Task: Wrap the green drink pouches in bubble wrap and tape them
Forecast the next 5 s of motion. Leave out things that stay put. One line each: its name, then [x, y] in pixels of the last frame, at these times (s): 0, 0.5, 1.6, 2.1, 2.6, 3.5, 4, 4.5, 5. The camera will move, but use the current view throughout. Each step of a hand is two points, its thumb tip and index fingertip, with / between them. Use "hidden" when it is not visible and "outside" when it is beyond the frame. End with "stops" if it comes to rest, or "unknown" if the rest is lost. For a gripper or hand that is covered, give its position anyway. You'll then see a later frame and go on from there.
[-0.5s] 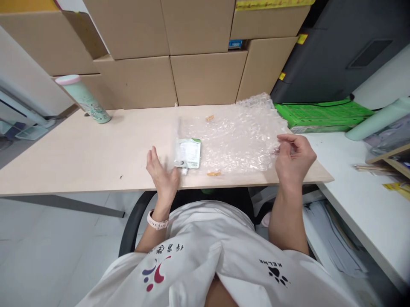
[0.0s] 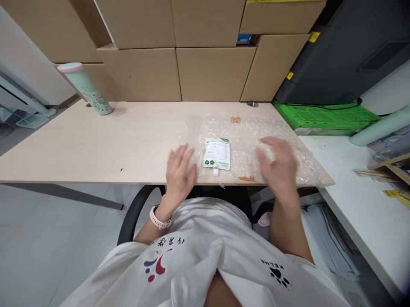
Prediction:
green and white drink pouch: [217, 153] [216, 151] [186, 159] [191, 156] [192, 158] [223, 155] [220, 157] [230, 151] [231, 154]
bubble wrap sheet with orange tape: [247, 150] [247, 150] [247, 150] [246, 150] [245, 150] [261, 151] [258, 149] [251, 145] [254, 146]
left hand: [194, 165]/[193, 149] [207, 179]/[203, 168] [169, 163]/[163, 154] [169, 166]/[167, 156] [168, 164]/[170, 157] [232, 179]/[244, 176] [208, 162]/[203, 148] [242, 171]/[248, 155] [234, 178]/[241, 162]
right hand: [261, 152]/[259, 139] [213, 168]/[219, 152] [193, 167]/[190, 162] [195, 167]/[193, 159] [192, 176]/[192, 168] [246, 172]/[236, 165] [229, 167]/[224, 158] [243, 170]/[239, 174] [246, 175]/[242, 178]

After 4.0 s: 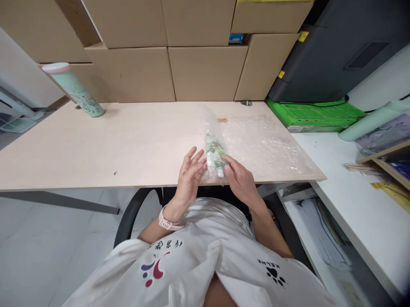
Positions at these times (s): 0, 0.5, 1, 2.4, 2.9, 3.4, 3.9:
green and white drink pouch: [215, 155] [225, 149] [226, 152] [236, 150] [237, 151] [237, 151] [236, 156]
bubble wrap sheet with orange tape: [253, 147] [245, 142] [248, 143] [236, 144] [239, 140] [236, 142] [234, 141]
left hand: [203, 161]/[198, 147] [237, 168]/[243, 153] [230, 176]/[236, 160] [245, 160]/[256, 154] [246, 182]/[257, 168] [245, 181]/[256, 169] [220, 148]/[218, 137]
right hand: [225, 166]/[219, 157] [239, 168]/[234, 171] [242, 173]/[237, 176] [230, 190]/[225, 184] [270, 135]/[268, 139] [227, 119]/[233, 108] [231, 175]/[226, 161]

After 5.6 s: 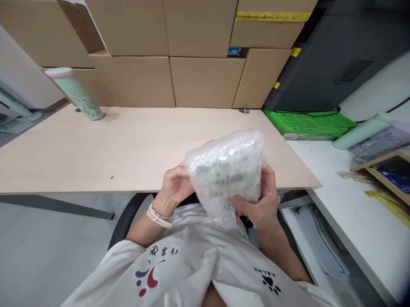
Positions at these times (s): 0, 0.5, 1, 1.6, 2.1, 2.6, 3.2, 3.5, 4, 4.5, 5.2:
green and white drink pouch: [227, 177] [211, 161] [205, 160] [201, 158] [198, 161] [200, 157] [178, 152] [192, 155] [203, 156] [201, 158] [185, 154]
bubble wrap sheet with orange tape: [226, 175] [212, 162] [205, 161] [205, 158] [211, 146] [223, 143] [218, 141] [230, 146] [229, 152] [229, 152] [224, 152]
left hand: [198, 169]/[213, 157] [211, 167]/[203, 148] [224, 183]/[214, 152] [210, 166]/[189, 143] [193, 165]/[180, 144] [217, 180]/[215, 165] [166, 159]/[155, 152] [194, 169]/[186, 154] [185, 173]/[190, 167] [199, 185]/[202, 179] [175, 180]/[180, 187]
right hand: [228, 195]/[251, 159] [223, 164]/[223, 148] [223, 157]/[217, 151] [208, 153]/[204, 147] [239, 142]/[238, 144] [250, 149]/[252, 141] [262, 147]/[259, 143] [281, 147]/[278, 142] [220, 158]/[218, 155] [210, 158]/[210, 150] [189, 162]/[187, 152]

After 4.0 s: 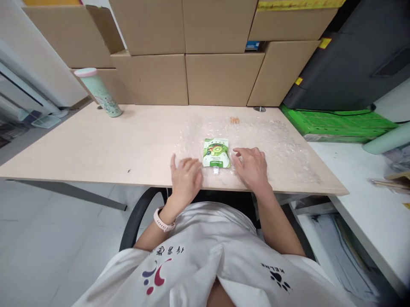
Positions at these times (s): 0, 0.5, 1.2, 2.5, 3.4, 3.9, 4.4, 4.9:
green and white drink pouch: [216, 153] [213, 156] [199, 151] [191, 170] [208, 167] [215, 161] [224, 162] [224, 161]
bubble wrap sheet with orange tape: [245, 152] [245, 152] [239, 150] [235, 147] [239, 148] [247, 153] stops
left hand: [198, 170]/[203, 165] [212, 183]/[214, 177] [188, 176]/[193, 183] [197, 170]/[180, 152] [215, 187]/[218, 171] [209, 175]/[205, 151] [241, 186]/[243, 172] [218, 173]/[207, 156]
right hand: [233, 156]/[231, 153] [223, 156]/[223, 148] [202, 159]/[200, 149] [199, 173]/[188, 161] [223, 173]/[214, 168] [219, 180]/[210, 171] [247, 185]/[245, 192] [232, 176]/[226, 168]

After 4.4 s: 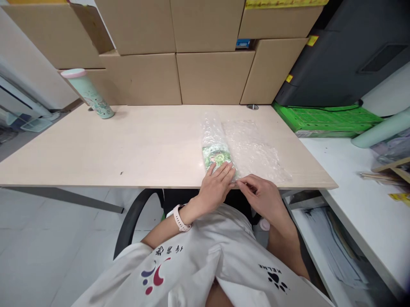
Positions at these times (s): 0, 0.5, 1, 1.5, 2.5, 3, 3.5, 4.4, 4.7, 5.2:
green and white drink pouch: [217, 160] [216, 160] [223, 158] [226, 160] [227, 181] [228, 188] [225, 183] [213, 196] [221, 181] [213, 163]
bubble wrap sheet with orange tape: [240, 151] [239, 150] [226, 150] [230, 150] [231, 167] [230, 173] [229, 140] [210, 176] [221, 183] [214, 167]
left hand: [234, 183]/[236, 170] [210, 171]/[200, 155] [239, 188]/[243, 169] [235, 189]/[242, 185] [208, 190]/[206, 180] [216, 191]/[221, 189] [227, 202]/[228, 190] [201, 178]/[204, 155] [196, 197]/[210, 163] [209, 156]/[207, 148]
right hand: [239, 182]/[238, 189] [224, 174]/[219, 166] [224, 181]/[221, 187] [254, 174]/[246, 176] [223, 153]/[218, 146] [221, 157]/[215, 150] [225, 186]/[258, 148] [225, 211]/[224, 206] [227, 200]/[228, 195] [221, 165]/[239, 140]

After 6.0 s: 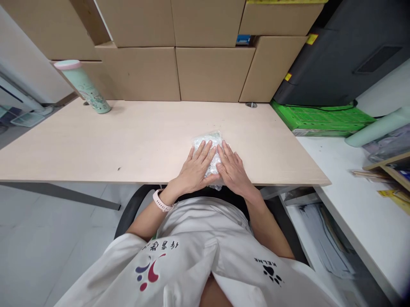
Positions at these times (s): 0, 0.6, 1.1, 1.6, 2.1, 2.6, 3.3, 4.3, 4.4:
green and white drink pouch: [209, 154] [210, 150] [177, 151] [186, 154] [189, 152] [193, 145] [214, 151] [214, 151] [207, 142]
bubble wrap sheet with orange tape: [209, 157] [210, 151] [196, 148] [195, 132] [199, 133] [227, 141] [243, 149] stops
left hand: [221, 178]/[218, 147] [219, 175]/[216, 146] [174, 155]/[165, 137] [189, 162]/[188, 155] [213, 176]/[218, 166] [175, 159]/[174, 158] [177, 160]/[178, 145] [199, 183]/[203, 171] [199, 183]/[202, 170]
right hand: [216, 163]/[216, 145] [227, 152]/[226, 140] [182, 169]/[177, 139] [216, 161]/[213, 152] [222, 155]/[220, 142] [262, 153]/[272, 139] [269, 155]/[274, 143] [205, 162]/[204, 157] [207, 160]/[206, 154]

